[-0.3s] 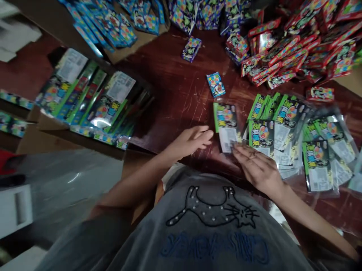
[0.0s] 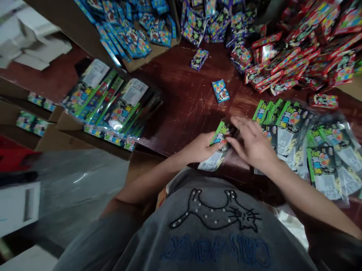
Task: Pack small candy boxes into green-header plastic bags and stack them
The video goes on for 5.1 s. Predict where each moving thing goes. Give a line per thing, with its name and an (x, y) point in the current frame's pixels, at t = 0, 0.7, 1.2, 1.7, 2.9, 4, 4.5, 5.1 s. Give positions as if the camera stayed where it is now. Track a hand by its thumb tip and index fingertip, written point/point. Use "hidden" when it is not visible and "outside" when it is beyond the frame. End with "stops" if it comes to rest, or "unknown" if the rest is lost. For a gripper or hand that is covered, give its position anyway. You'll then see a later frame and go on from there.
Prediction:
green-header plastic bag: (218, 147) (212, 150) (203, 133) (190, 138) (192, 142) (195, 140) (196, 145) (204, 142)
blue candy box: (221, 91) (221, 91) (221, 91) (221, 91) (221, 117) (230, 138) (220, 146) hidden
purple candy box: (199, 59) (199, 59) (199, 59) (199, 59) (236, 117) (240, 145) (227, 147) (229, 144)
left hand: (225, 143)/(227, 139) (220, 143)/(220, 143) (207, 135)/(208, 133) (190, 136)/(179, 125) (219, 126)/(221, 99) (195, 155)/(201, 130) (196, 156)/(203, 134) (204, 155)/(207, 130)
right hand: (226, 147)/(224, 124) (220, 141)/(227, 140) (214, 127)/(217, 123) (203, 117)/(205, 111) (234, 131)/(230, 102) (229, 150)/(239, 122) (224, 161)/(220, 132) (228, 154)/(226, 137)

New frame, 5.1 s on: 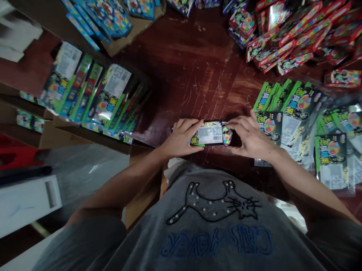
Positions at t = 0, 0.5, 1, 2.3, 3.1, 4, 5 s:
green-header plastic bag: (200, 134) (202, 129) (215, 129) (215, 129) (185, 137) (181, 133) (187, 133)
purple candy box: (227, 135) (228, 126) hidden hidden hidden hidden hidden
red candy box: (343, 78) (343, 78) (343, 78) (229, 102) (228, 103) (205, 125) hidden
green candy box: hidden hidden hidden (247, 100) (242, 96) (215, 127) (211, 129)
left hand: (201, 147)/(202, 121) (201, 142)/(207, 118) (328, 95)/(341, 87) (229, 117)/(231, 79) (184, 150)/(187, 128) (189, 145)/(185, 121) (194, 145)/(192, 121)
right hand: (226, 146)/(223, 127) (228, 142)/(229, 128) outside (252, 115)/(239, 82) (239, 117)/(238, 96) (208, 136)/(199, 115) (209, 141)/(202, 119)

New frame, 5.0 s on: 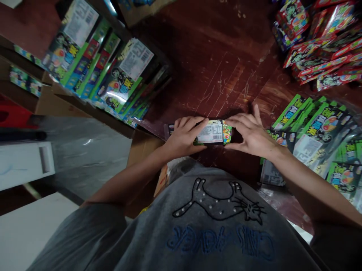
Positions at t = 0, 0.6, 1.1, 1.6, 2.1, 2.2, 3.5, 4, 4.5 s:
green-header plastic bag: (199, 132) (198, 130) (120, 76) (111, 68) stops
green-header plastic bag: (277, 158) (277, 158) (274, 162) (240, 138) (232, 146) (230, 147) (245, 128) (238, 131) (238, 131)
left hand: (204, 146)/(208, 121) (208, 147)/(204, 117) (165, 84)/(136, 46) (252, 135)/(248, 133) (240, 140)/(233, 142) (238, 140)/(233, 142) (241, 114)/(232, 93) outside outside
right hand: (222, 145)/(219, 121) (226, 144)/(228, 119) (270, 145)/(275, 132) (259, 126)/(264, 110) (250, 137)/(261, 136) (251, 140)/(257, 139) (256, 115)/(259, 119) (273, 31)/outside outside

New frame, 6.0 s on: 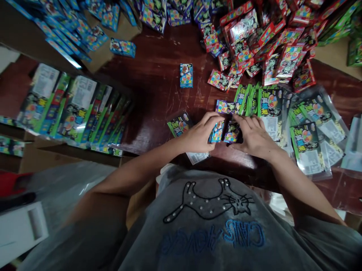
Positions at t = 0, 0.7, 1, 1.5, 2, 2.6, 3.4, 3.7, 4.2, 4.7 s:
green-header plastic bag: (187, 137) (180, 142) (182, 144) (189, 141) (188, 137) (188, 134) (185, 135) stops
blue candy box: (217, 131) (216, 130) (207, 145) hidden hidden hidden hidden hidden hidden hidden
purple candy box: (232, 132) (225, 134) (215, 145) (216, 140) (215, 135) (216, 133) hidden hidden hidden hidden
red candy box: (219, 80) (219, 80) (219, 80) (219, 80) (219, 80) (219, 80) (219, 80) (223, 64) (229, 131) (222, 138)
green candy box: hidden hidden hidden hidden hidden hidden hidden (354, 52) (253, 135) (240, 137)
left hand: (213, 141)/(226, 120) (185, 155)/(181, 128) (189, 156)/(185, 130) (194, 157)/(194, 129) (193, 150)/(193, 123) (195, 148)/(195, 121) (207, 98)/(216, 87) (217, 82)/(224, 62) (223, 131)/(230, 119) (219, 147)/(226, 124)
right hand: (229, 143)/(232, 115) (215, 142)/(219, 120) (207, 157)/(202, 135) (215, 151)/(213, 130) (216, 144)/(215, 126) (214, 149)/(221, 122) (335, 60)/outside (337, 58)/outside (263, 136)/(247, 122) (234, 147)/(244, 115)

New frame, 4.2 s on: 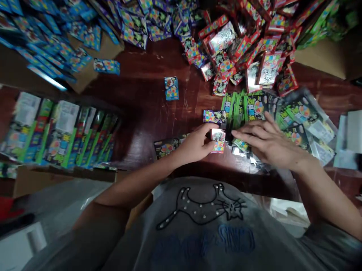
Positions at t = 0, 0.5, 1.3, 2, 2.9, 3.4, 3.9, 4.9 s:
green-header plastic bag: (176, 147) (176, 147) (170, 149) (174, 153) (174, 153) (54, 133) (43, 135) (43, 135)
green-header plastic bag: (259, 114) (259, 114) (259, 114) (259, 114) (259, 114) (259, 114) (209, 138) (184, 142)
red candy box: (218, 141) (213, 148) (201, 138) hidden hidden hidden hidden hidden
green candy box: (240, 145) (229, 147) (211, 142) (199, 152) hidden hidden hidden hidden
left hand: (211, 142)/(218, 129) (210, 157)/(214, 133) (177, 161)/(174, 136) (183, 166)/(183, 142) (187, 165)/(182, 141) (80, 129)/(34, 110) (206, 141)/(207, 130) (180, 141)/(179, 146)
right hand: (251, 144)/(232, 133) (225, 157)/(230, 125) (201, 152)/(200, 130) (203, 164)/(196, 142) (201, 162)/(203, 144) unknown

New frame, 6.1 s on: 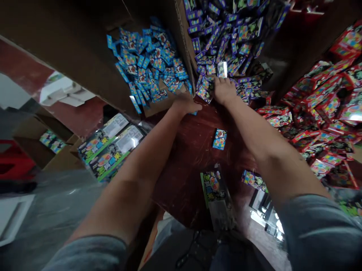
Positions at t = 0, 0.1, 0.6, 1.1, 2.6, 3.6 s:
green-header plastic bag: (218, 199) (218, 199) (218, 199) (213, 205) (205, 202) (210, 199)
blue candy box: (195, 111) (196, 111) (251, 210) (249, 209) (228, 202) hidden
purple candy box: hidden hidden (288, 210) (263, 224) (244, 215) (237, 210)
right hand: (213, 93)/(216, 80) (213, 85)/(214, 79) (286, 197)/(284, 188) (252, 232)/(250, 197) (240, 239)/(236, 194) (232, 224)/(232, 196)

